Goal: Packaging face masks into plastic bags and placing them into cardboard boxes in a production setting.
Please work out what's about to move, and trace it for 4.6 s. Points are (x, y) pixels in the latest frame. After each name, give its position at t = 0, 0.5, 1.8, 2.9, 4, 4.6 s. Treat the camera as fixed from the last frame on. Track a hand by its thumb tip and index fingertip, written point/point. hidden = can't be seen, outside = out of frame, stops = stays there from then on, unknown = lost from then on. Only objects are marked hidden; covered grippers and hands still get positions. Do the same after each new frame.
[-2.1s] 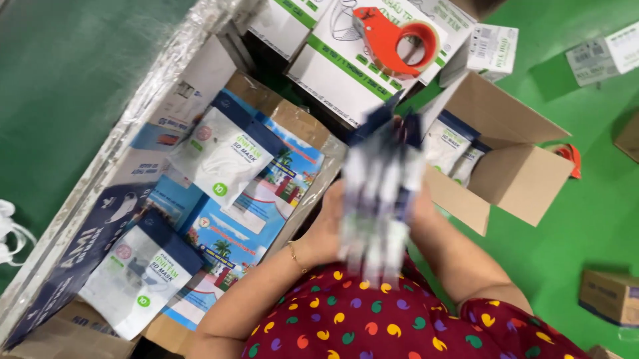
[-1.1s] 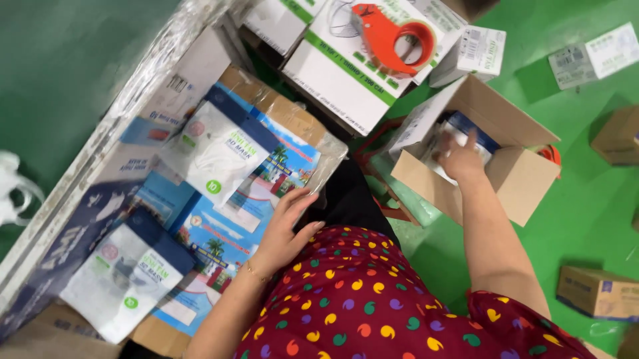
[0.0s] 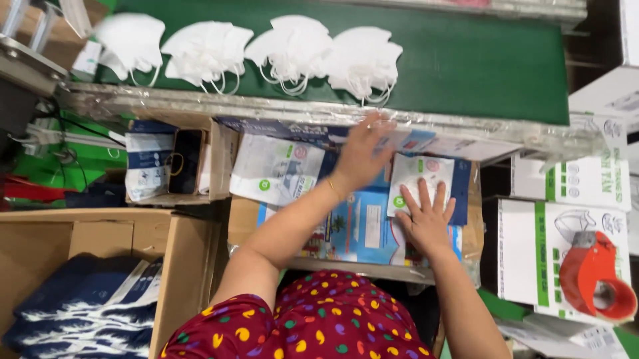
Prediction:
stack of white masks: (361, 62) (380, 40) (357, 216) (409, 240) (378, 224) (387, 226)
single white mask: hidden hidden hidden (478, 310) outside outside
white and navy mask bag: (283, 172) (283, 172) (283, 172) (268, 173) stops
left hand: (389, 149)/(390, 123) (363, 68)/(364, 44) (326, 228)/(348, 191) (301, 188)/(301, 171) (370, 219)/(367, 214) (379, 223)/(375, 218)
right hand: (401, 216)/(407, 189) (411, 201)/(420, 182) (364, 228)/(370, 210) (397, 222)/(397, 224) (468, 277)/(477, 267) outside

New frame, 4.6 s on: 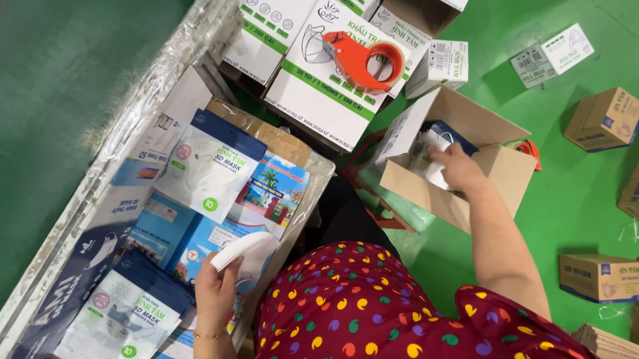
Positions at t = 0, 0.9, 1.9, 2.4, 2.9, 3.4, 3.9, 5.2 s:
small open cardboard box: (454, 160) (454, 160) (449, 163) (445, 160) (312, 256) stops
stack of white masks: (245, 252) (242, 267) (241, 266) (237, 276) (230, 276) (293, 251) (191, 321) hidden
white and navy mask bag: (125, 311) (125, 311) (125, 311) (125, 311) (125, 311) outside outside (201, 331)
left hand: (239, 258)/(235, 257) (235, 292)/(203, 268) (233, 287)/(229, 276) (235, 298)/(231, 285) (237, 291)/(221, 273) (166, 326)/(156, 322) (178, 328)/(170, 331) (188, 311)/(183, 308)
right hand: (440, 163)/(434, 152) (257, 234)/(249, 230) (392, 120)/(392, 119) (436, 69)/(428, 70) (256, 280)/(234, 260) (252, 270)/(233, 273) (193, 312)/(180, 292) (216, 291)/(204, 283)

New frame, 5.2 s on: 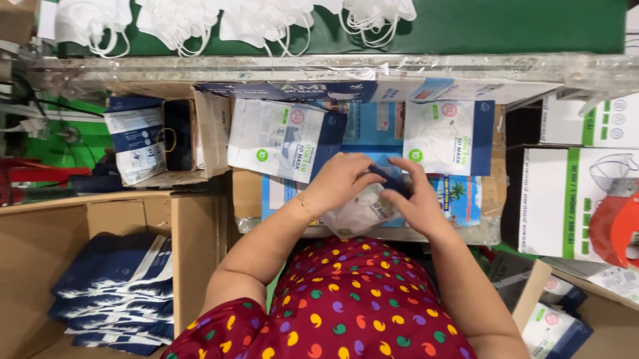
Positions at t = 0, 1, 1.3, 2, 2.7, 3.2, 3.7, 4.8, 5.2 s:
stack of white masks: (371, 13) (371, 13) outside (368, 188) (368, 195) (384, 191) (359, 191) hidden hidden
white and navy mask bag: (364, 199) (398, 190) (458, 142) (435, 147) stops
white and navy mask bag: (287, 140) (287, 140) (287, 140) (287, 140) (287, 140) (281, 140) (316, 149) (364, 203) (361, 209)
left hand: (379, 181)/(376, 175) (419, 144)/(409, 135) (410, 19)/outside (342, 203)/(335, 145) (356, 198)/(375, 174) (325, 153)/(321, 141) (352, 190)/(348, 183) (370, 195)/(372, 188) (378, 198)/(380, 190)
right hand: (389, 193)/(391, 179) (440, 177)/(437, 176) (495, 143)/(499, 138) (379, 204)/(391, 178) (367, 202)/(372, 186) (393, 205)/(388, 190) (369, 187)/(374, 177) (379, 204)/(381, 183) (385, 199)/(382, 192)

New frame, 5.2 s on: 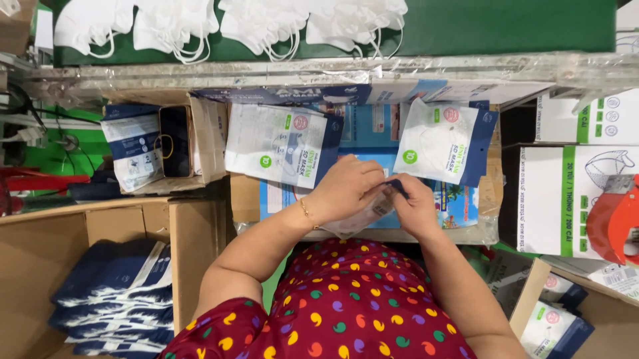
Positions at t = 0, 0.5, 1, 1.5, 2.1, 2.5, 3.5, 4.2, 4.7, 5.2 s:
stack of white masks: (355, 20) (355, 20) (365, 1) (389, 157) (392, 209) (356, 178) (351, 191) hidden hidden hidden
white and navy mask bag: (445, 142) (445, 142) (445, 142) (445, 142) (445, 142) (445, 142) (445, 142) (445, 142) (445, 142) (433, 126)
white and navy mask bag: (361, 207) (372, 205) (460, 142) (486, 153) (486, 153) (486, 153) (486, 153) (486, 153) (486, 153) hidden
white and navy mask bag: (286, 145) (286, 145) (286, 145) (286, 145) (256, 136) (266, 138) (320, 216) (353, 220) (506, 158) (500, 125)
stack of packed mask bags: (479, 107) (479, 107) (479, 107) (479, 107) (479, 107) (479, 107) (479, 107) (479, 107) (479, 107) (444, 126)
left hand: (381, 191)/(383, 182) (393, 180)/(394, 174) (373, 31)/outside (353, 161)/(353, 125) (332, 164)/(334, 141) (328, 157)/(323, 139) (335, 182)/(331, 170) (364, 201)/(362, 192) (395, 167)/(390, 129) (431, 135)/(406, 124)
right hand: (389, 190)/(385, 184) (403, 182)/(403, 175) (496, 145)/(496, 138) (401, 174)/(415, 144) (399, 208)/(393, 194) (379, 196)/(368, 177) (353, 209)/(352, 197) (374, 203)/(373, 190) (518, 156)/(524, 156) (510, 137)/(519, 129)

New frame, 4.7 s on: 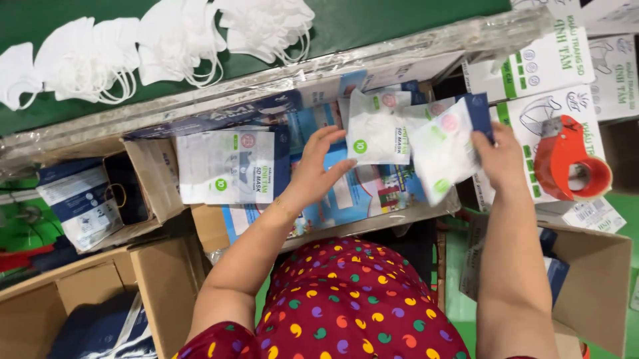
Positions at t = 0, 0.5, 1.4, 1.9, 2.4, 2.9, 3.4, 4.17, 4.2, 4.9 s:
stack of white masks: (265, 25) (265, 25) (265, 25) (265, 25) (265, 25) (265, 25) (265, 25) (309, 12) (315, 10) (366, 199)
white and navy mask bag: (449, 147) (438, 117) hidden hidden hidden hidden hidden hidden hidden hidden
stack of packed mask bags: (389, 115) (395, 121) (378, 142) (395, 188) (565, 301) (599, 309) (572, 294) (561, 291) stops
left hand: (352, 168)/(342, 133) (384, 133)/(360, 125) (354, 137)/(317, 114) (372, 210)/(367, 158) (456, 283)/(489, 256) (451, 273)/(478, 253) (437, 257)/(459, 236) (311, 33)/(306, 1) (318, 38)/(315, 8) (350, 201)/(361, 155)
right hand: (465, 141)/(470, 141) (455, 125)/(462, 116) (400, 132)/(435, 105) (417, 205)/(431, 179) (600, 296)/(599, 296) (568, 280)/(610, 282) (535, 264)/(577, 265) (476, 227)/(482, 211) (468, 223)/(475, 205) (360, 200)/(371, 168)

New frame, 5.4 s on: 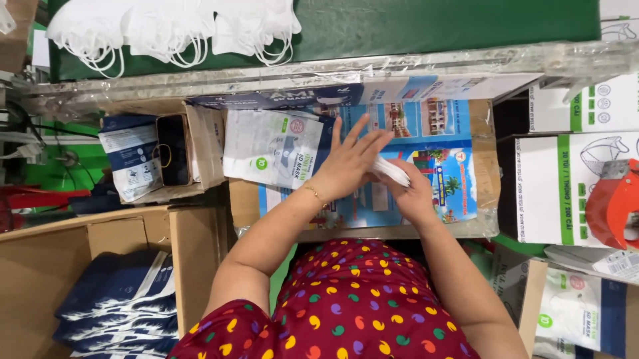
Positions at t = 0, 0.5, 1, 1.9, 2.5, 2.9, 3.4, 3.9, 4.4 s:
stack of white masks: (389, 172) (480, 204) (359, 181) hidden hidden hidden hidden hidden hidden
stack of white masks: (255, 25) (255, 25) (255, 25) (255, 25) (255, 25) (348, 5) (383, 149) (377, 192) (391, 187)
single white mask: hidden hidden hidden hidden hidden hidden (395, 35) (395, 35) (405, 20)
white and navy mask bag: (281, 150) (274, 139) (306, 138) (343, 197) (355, 200) (431, 146) (437, 142) stops
left hand: (375, 180)/(394, 137) (312, 157)/(310, 139) (335, 157)/(328, 155) (363, 178)/(358, 175) (362, 176)/(362, 169) (348, 33)/outside (365, 171)/(368, 148) (363, 189)/(389, 163) (408, 39)/(400, 26)
right hand: (383, 177)/(389, 157) (419, 168)/(416, 158) (366, 195)/(364, 178) (374, 206)/(368, 200) (389, 185)/(386, 180) (445, 165)/(468, 148) (399, 164)/(397, 141) (373, 194)/(384, 174) (404, 193)/(404, 183)

